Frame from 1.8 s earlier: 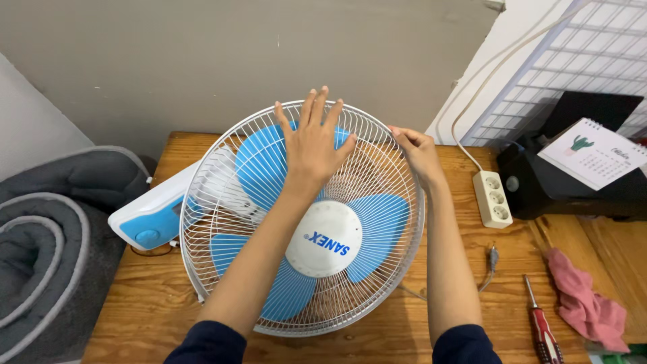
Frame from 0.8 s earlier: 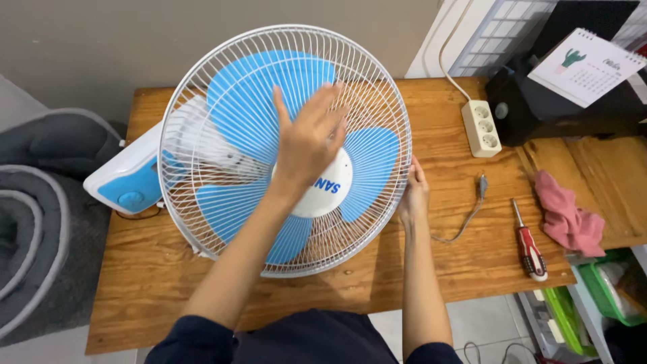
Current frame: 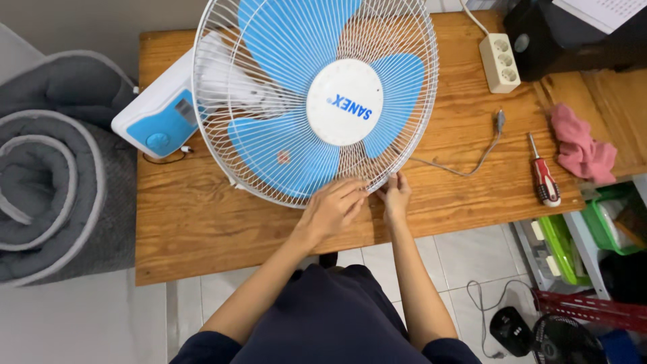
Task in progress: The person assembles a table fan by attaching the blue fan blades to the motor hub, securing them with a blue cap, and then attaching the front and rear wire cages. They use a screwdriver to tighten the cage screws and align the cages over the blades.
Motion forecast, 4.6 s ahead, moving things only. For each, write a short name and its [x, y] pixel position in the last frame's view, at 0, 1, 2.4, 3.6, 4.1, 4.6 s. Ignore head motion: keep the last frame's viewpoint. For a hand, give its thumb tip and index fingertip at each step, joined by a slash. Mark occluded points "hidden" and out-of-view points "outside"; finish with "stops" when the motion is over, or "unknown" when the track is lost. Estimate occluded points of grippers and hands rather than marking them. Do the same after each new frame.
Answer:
left hand: [362, 200]/[365, 193] [326, 203]/[325, 198] [300, 205]/[288, 202] [299, 206]/[283, 197] [297, 207]/[277, 195] [296, 205]/[282, 197]
right hand: [394, 174]/[391, 167] [378, 177]/[389, 163] [375, 182]/[386, 164] [382, 180]/[386, 166] [386, 178]/[393, 162] [387, 178]/[395, 160]

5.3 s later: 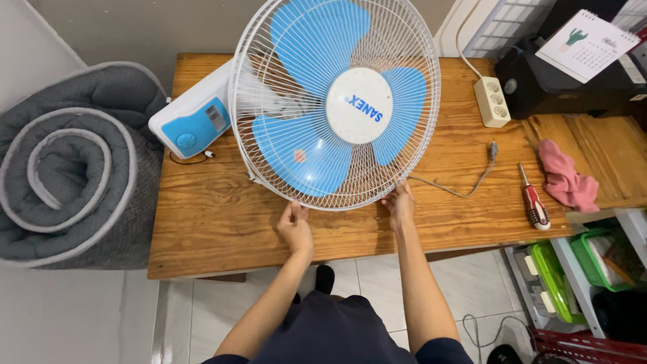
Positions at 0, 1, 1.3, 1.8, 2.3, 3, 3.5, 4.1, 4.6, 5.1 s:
front wire fan cage with SANEX badge: [352, 103] [362, 111] [357, 108] [361, 106] [359, 108] [350, 114] [352, 120] [347, 122] stops
white plastic cage rim ring: [336, 93] [346, 97] [342, 95] [346, 93] [344, 96] [333, 99] [336, 107] [332, 114] [335, 109] [333, 107]
left hand: [295, 201]/[299, 197] [259, 168]/[254, 162] [248, 154]/[246, 147] [250, 149]/[249, 144] [241, 132]/[243, 138] [234, 131]/[238, 134] [241, 113]/[234, 101] [344, 15]/outside [360, 23]/outside [355, 15]/outside
right hand: [400, 183]/[395, 177] [402, 176]/[402, 170] [400, 175]/[403, 169] [402, 175]/[406, 170] [407, 175]/[409, 169] [406, 171]/[403, 170] [420, 167]/[412, 168] [429, 147]/[416, 145] stops

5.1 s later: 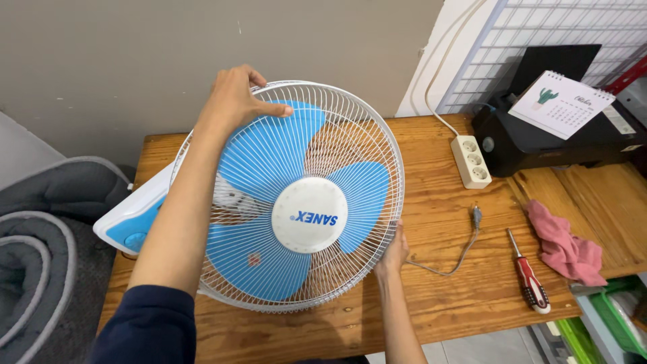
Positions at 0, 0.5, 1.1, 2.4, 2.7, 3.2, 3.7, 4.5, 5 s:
left hand: [287, 116]/[258, 85] [277, 77]/[267, 84] [275, 77]/[267, 90] [282, 79]/[271, 89] [282, 79]/[270, 91] [285, 81]/[272, 91] [286, 86]/[266, 99] [277, 90]/[271, 88] [362, 147]/[361, 130]
right hand: [401, 221]/[390, 217] [400, 222]/[388, 220] [400, 222]/[387, 220] [405, 179]/[400, 174] [386, 133]/[384, 134] [388, 136]/[383, 140] [387, 139]/[381, 142] [391, 150]/[391, 143] [495, 236]/[512, 229]

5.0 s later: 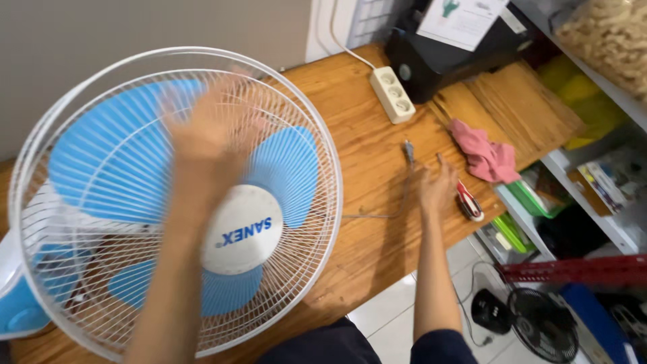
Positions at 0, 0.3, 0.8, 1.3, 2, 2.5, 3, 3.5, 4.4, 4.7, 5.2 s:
white plastic cage rim ring: [176, 206] [176, 206] [176, 206] [176, 206] [186, 225] [182, 226] [172, 232] [150, 239] stops
red-handled screwdriver: [459, 188] [447, 183] [391, 217] outside outside outside outside outside outside outside outside
left hand: [264, 125]/[257, 105] [388, 230]/[393, 216] [315, 269]/[325, 256] [70, 339]/[79, 322] [147, 330]/[159, 317] [143, 329]/[158, 317] [130, 333]/[148, 323] [124, 351]/[139, 328] [98, 342]/[128, 319] [97, 348]/[123, 322] [95, 344]/[120, 319]
right hand: [427, 169]/[440, 158] [438, 193]/[452, 183] [392, 223]/[397, 218] [219, 359]/[236, 336] outside outside outside outside outside outside outside

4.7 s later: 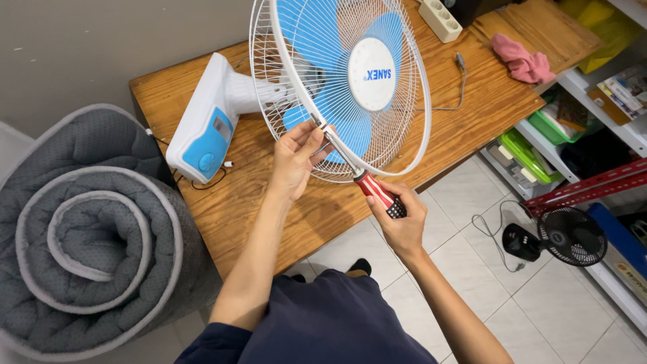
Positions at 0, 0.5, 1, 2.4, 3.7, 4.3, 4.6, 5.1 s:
red-handled screwdriver: [363, 178] [357, 178] [354, 174] [351, 171] [355, 169] [347, 170] [344, 171] [349, 167]
left hand: [318, 132]/[324, 124] [316, 130]/[322, 123] [309, 125]/[314, 116] [298, 116]/[311, 117] [298, 118]/[312, 118] [300, 115]/[313, 114] stops
right hand: [369, 196]/[380, 182] [389, 180]/[371, 195] [376, 206]/[378, 192] [391, 192]/[366, 210] [400, 188]/[375, 207] [374, 205]/[365, 207] [378, 195]/[354, 205] [391, 190]/[369, 209]

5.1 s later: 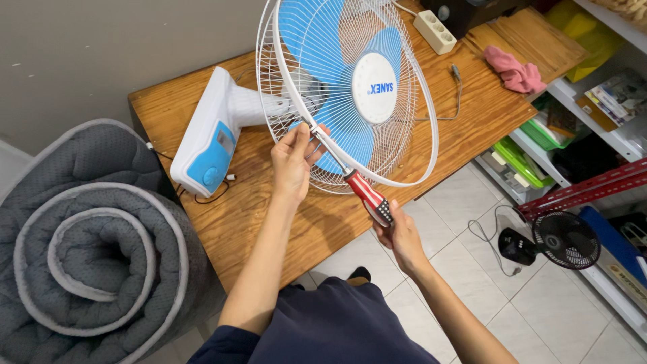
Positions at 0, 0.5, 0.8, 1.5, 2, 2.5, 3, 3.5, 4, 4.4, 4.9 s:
white plastic cage rim ring: [356, 70] [355, 69] [356, 69] [356, 68] [354, 70] [355, 71] [357, 71] [355, 72] [353, 71] [363, 69] [424, 72]
red-handled screwdriver: [353, 178] [355, 175] [360, 172] [354, 178] [351, 182] [351, 188] [358, 183] [355, 186] [359, 191] [460, 142] [464, 114]
left hand: [303, 127]/[315, 125] [301, 125]/[313, 124] [305, 127]/[318, 124] [306, 128]/[318, 126] [304, 130]/[314, 128] [309, 131]/[320, 131] [310, 131]/[322, 130] [313, 131]/[324, 131] [315, 131]/[324, 130] [307, 117]/[316, 120] [356, 105]/[366, 112]
right hand: [395, 200]/[373, 219] [371, 216]/[388, 197] [404, 196]/[382, 208] [380, 211]/[374, 213] [360, 225]/[372, 208] [384, 207]/[363, 213] [369, 216]/[378, 206] [357, 226]/[375, 204] [384, 201]/[362, 221] [476, 161]/[455, 165] [454, 134]/[469, 131]

